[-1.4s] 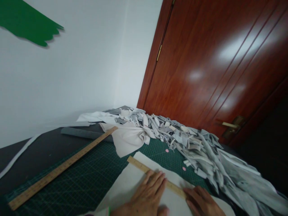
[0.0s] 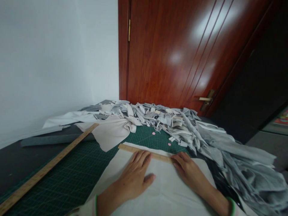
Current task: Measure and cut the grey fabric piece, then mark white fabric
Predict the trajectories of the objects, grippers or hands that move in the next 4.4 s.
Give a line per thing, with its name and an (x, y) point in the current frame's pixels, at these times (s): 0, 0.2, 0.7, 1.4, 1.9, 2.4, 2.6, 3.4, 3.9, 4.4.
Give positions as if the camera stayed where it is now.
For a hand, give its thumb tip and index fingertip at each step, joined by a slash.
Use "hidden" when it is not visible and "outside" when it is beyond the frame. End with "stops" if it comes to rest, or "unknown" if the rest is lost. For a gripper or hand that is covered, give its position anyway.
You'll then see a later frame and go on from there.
short wooden ruler: (154, 156) (154, 155) (155, 154) (155, 153) (155, 153) (157, 152) stops
left hand: (153, 177)/(154, 156) (153, 176)/(153, 156) (153, 174)/(152, 155) (152, 173)/(152, 154) (152, 172)/(152, 153) (152, 170)/(151, 153) (152, 170)/(152, 153) (151, 169)/(152, 153) stops
right hand: (176, 162)/(171, 160) (176, 161)/(171, 159) (175, 160)/(171, 157) (174, 158)/(170, 156) (175, 158)/(172, 157) (181, 158)/(177, 157) (182, 158)/(177, 158) (184, 159)/(180, 158) (192, 161)/(186, 160) (193, 163)/(187, 161)

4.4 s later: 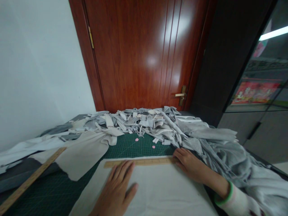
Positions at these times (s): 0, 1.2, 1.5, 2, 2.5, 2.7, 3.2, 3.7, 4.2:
right hand: (178, 162)/(173, 161) (184, 162)/(180, 156) (184, 163)/(177, 157) (181, 162)/(177, 161) (180, 161)/(177, 159) stops

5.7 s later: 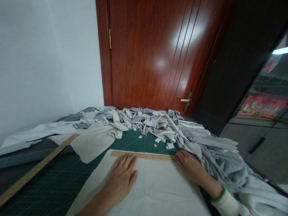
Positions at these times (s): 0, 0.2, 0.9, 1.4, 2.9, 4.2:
small pink tailor's chalk: (140, 137) (140, 137) (140, 137) (140, 137) (116, 149) (118, 150)
left hand: (136, 171)/(138, 158) (136, 171)/(138, 158) (136, 171)/(138, 158) (135, 172)/(137, 159) (135, 176)/(133, 159) (137, 174)/(132, 159)
right hand: (179, 160)/(175, 159) (179, 160)/(175, 159) (180, 160)/(175, 158) (154, 142)/(150, 141) (112, 146)/(117, 147) (118, 151)/(118, 152)

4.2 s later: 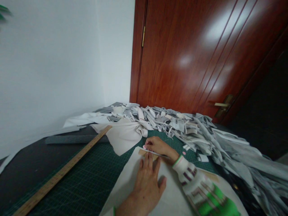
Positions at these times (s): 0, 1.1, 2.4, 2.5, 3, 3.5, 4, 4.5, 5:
small pink tailor's chalk: (145, 146) (143, 148) (156, 153) (159, 154) (168, 156) hidden hidden hidden hidden
left hand: (166, 177)/(159, 159) (163, 177)/(157, 159) (162, 176)/(160, 159) (162, 176)/(160, 159) (161, 175)/(160, 159) (161, 175)/(159, 159) (160, 173)/(160, 158) stops
right hand: (145, 147)/(144, 149) (143, 147)/(143, 149) (157, 153)/(157, 155) (159, 153)/(159, 155) (168, 157)/(167, 156) (179, 159)/(178, 158) (194, 163)/(192, 161) (207, 166)/(200, 162) (225, 165)/(222, 165)

